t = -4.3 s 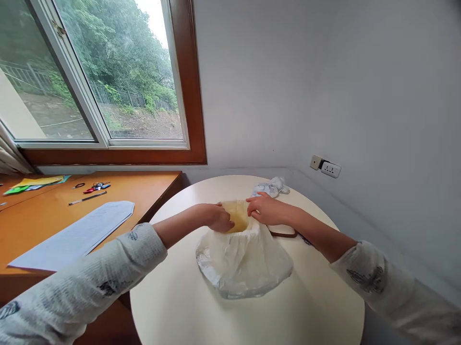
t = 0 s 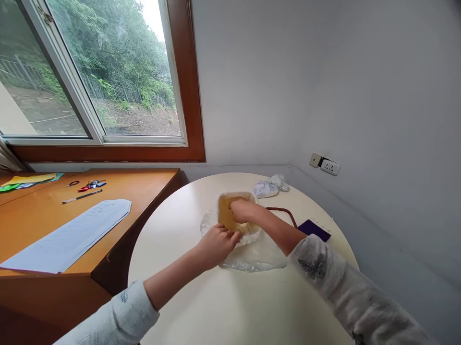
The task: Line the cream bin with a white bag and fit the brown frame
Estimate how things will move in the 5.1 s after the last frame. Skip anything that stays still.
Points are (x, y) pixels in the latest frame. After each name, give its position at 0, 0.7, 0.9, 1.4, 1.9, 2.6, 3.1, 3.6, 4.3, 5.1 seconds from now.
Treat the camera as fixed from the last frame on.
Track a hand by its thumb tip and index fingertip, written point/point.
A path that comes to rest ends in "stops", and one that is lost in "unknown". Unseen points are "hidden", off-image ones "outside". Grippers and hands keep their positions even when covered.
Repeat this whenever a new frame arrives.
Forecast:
white plastic bag: (242, 240) (240, 224) (243, 225) (232, 221) stops
brown frame: (282, 219) (282, 219) (282, 219) (282, 218) (261, 171) (239, 180) (229, 188) stops
left hand: (236, 239)/(234, 242) (233, 210)/(233, 205) (247, 218)/(251, 207) (269, 254)/(270, 247) (219, 182)/(220, 179) (218, 195)/(220, 191) (217, 195)/(216, 193) (219, 197)/(219, 192) (222, 198)/(223, 198) (222, 200)/(223, 201)

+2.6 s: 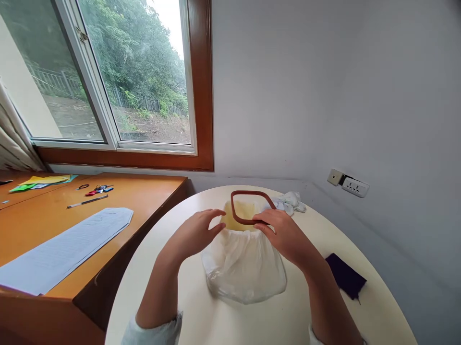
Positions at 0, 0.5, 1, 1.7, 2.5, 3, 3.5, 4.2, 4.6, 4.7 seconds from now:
cream bin: (241, 242) (241, 242) (241, 242) (241, 242) (241, 242) (241, 242) (241, 242) (243, 249) (254, 247) (270, 233)
white plastic bag: (243, 259) (243, 259) (243, 259) (243, 259) (243, 259) (243, 259) (243, 259) (247, 268) (257, 264) (271, 248)
brown frame: (254, 208) (241, 217) (241, 216) (240, 217) (240, 218) (240, 218) (241, 219) (244, 222) (256, 214) (278, 200)
left hand: (226, 223)/(228, 216) (224, 224)/(223, 218) (226, 225)/(227, 216) (230, 226)/(231, 224) (230, 228)/(231, 227) (229, 229)/(230, 230) (232, 228)/(230, 235) (233, 237)/(234, 217) (230, 234)/(230, 213) (231, 234)/(231, 213)
right hand: (258, 222)/(251, 224) (241, 231)/(238, 235) (238, 232)/(236, 233) (253, 221)/(256, 206) (252, 220)/(255, 207) unknown

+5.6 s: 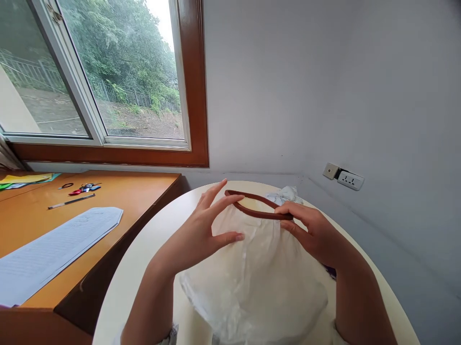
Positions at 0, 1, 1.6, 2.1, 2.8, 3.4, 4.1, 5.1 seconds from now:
cream bin: (256, 257) (251, 263) (322, 200) (321, 204) (309, 227) stops
white plastic bag: (254, 275) (252, 279) (306, 208) (306, 214) (307, 237) (313, 239) stops
brown frame: (259, 205) (254, 210) (334, 174) (330, 176) (314, 201) stops
left hand: (241, 233)/(242, 196) (238, 223)/(244, 214) (232, 210)/(237, 190) (232, 209)/(237, 190) (232, 208)/(238, 191) (234, 215)/(232, 201) (234, 243)/(233, 230) (234, 243)/(233, 230)
right hand: (281, 219)/(275, 223) (275, 222)/(263, 216) (324, 192)/(324, 184) (322, 192)/(323, 186) (302, 210)/(302, 209) (258, 214)/(254, 205) (241, 242)/(239, 229) (241, 243)/(239, 230)

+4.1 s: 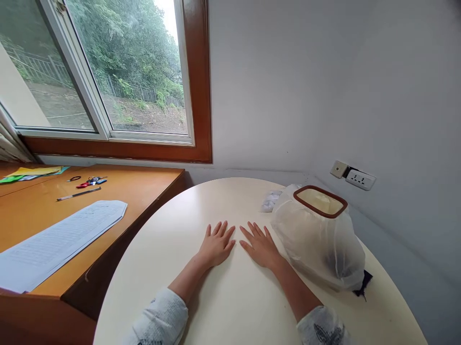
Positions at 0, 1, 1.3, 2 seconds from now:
left hand: (235, 240)/(235, 227) (235, 240)/(235, 227) (227, 230)/(223, 229) (218, 224)/(203, 232)
right hand: (242, 240)/(241, 226) (243, 240)/(241, 227) (246, 233)/(246, 225) (258, 236)/(257, 245)

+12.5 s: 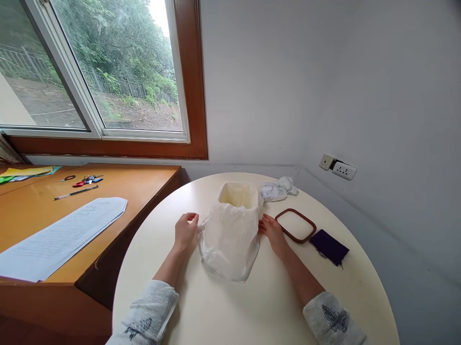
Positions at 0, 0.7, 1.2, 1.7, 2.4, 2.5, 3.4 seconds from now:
white plastic bag: (230, 237) (230, 238) (230, 236) (229, 228) (229, 231) (228, 231) (236, 203)
left hand: (201, 214)/(201, 216) (202, 221)/(206, 221) (200, 217)/(203, 217) (189, 211)/(192, 215) (186, 208)/(192, 211) (187, 209)/(192, 210) (199, 178)/(198, 176)
right hand: (262, 217)/(261, 215) (257, 226)/(253, 223) (256, 227)/(253, 229) (261, 225)/(256, 223) (261, 226)/(256, 222) (262, 226)/(257, 225) (277, 183)/(276, 188)

